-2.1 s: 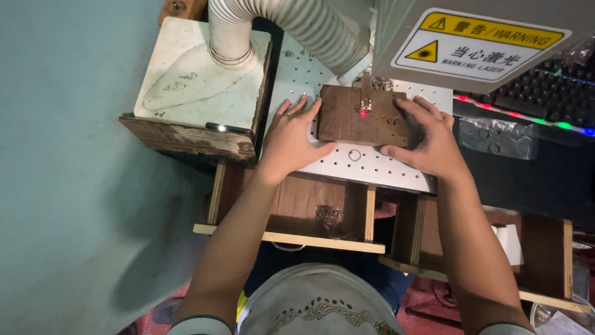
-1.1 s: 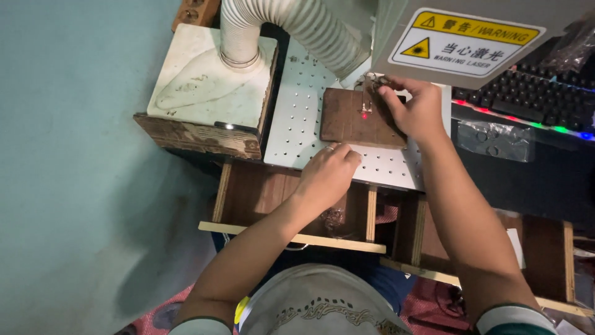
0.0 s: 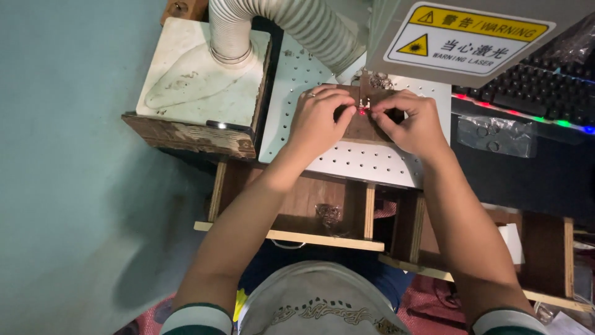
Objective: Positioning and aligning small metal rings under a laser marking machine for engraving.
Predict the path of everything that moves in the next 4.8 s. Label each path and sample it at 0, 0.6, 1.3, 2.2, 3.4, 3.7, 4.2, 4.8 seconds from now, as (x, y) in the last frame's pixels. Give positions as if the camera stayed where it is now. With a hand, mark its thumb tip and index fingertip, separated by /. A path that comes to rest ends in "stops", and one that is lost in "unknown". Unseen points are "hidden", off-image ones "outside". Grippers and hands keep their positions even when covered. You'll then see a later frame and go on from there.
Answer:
small metal ring: (363, 111) (363, 111) (362, 109) (362, 109) (362, 109) (363, 110) (376, 151) (434, 254)
left hand: (353, 108)/(353, 102) (356, 111)/(358, 107) (341, 145)/(316, 91) (339, 141)/(319, 99) (338, 146)/(315, 96) (343, 149)/(311, 91) (369, 166)/(375, 157) (415, 242)/(417, 237)
right hand: (376, 113)/(374, 111) (372, 111)/(372, 107) (381, 149)/(404, 97) (379, 150)/(395, 106) (391, 109)/(397, 88) (369, 109)/(367, 104) (383, 147)/(378, 142) (426, 249)/(493, 244)

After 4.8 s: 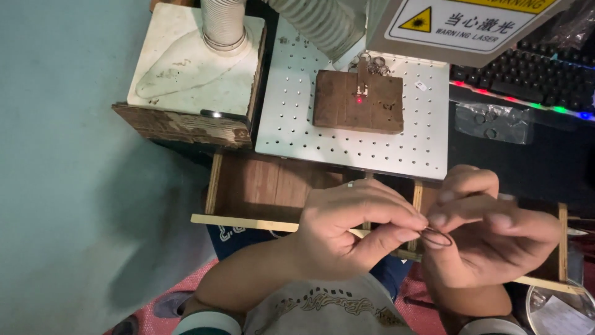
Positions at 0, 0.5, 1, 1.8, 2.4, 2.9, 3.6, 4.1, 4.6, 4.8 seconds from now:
small metal ring: (436, 237) (435, 243) (427, 235) (403, 207) (396, 207) (413, 78) hidden hidden hidden hidden
left hand: (416, 226)/(419, 221) (417, 240)/(417, 232) (410, 232)/(410, 227) (388, 211)/(388, 213) (386, 205)/(386, 215) (320, 137)/(312, 124) (329, 132)/(329, 109) stops
right hand: (427, 234)/(495, 226) (427, 236)/(492, 231) (422, 232)/(480, 229) (404, 221)/(439, 208) (397, 222)/(413, 205) (418, 82)/(416, 84) (497, 123)/(500, 114) (496, 115)/(497, 116) (493, 139)/(495, 137) (439, 141)/(436, 141)

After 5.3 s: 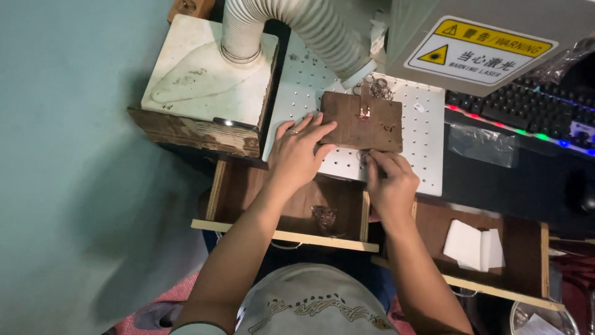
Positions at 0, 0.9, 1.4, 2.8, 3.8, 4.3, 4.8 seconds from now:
small metal ring: (366, 156) (371, 155) (384, 180) (367, 119) stops
left hand: (334, 145)/(336, 124) (325, 134)/(321, 124) (380, 183)/(383, 176) (350, 123)/(356, 116) (356, 120)/(357, 116) (337, 148)/(323, 109) (336, 144)/(324, 106)
right hand: (370, 158)/(370, 152) (376, 160)/(377, 155) (390, 180)/(396, 176) (379, 124)/(376, 112) (373, 119)/(372, 115) (385, 157)/(398, 119) (384, 155)/(397, 117)

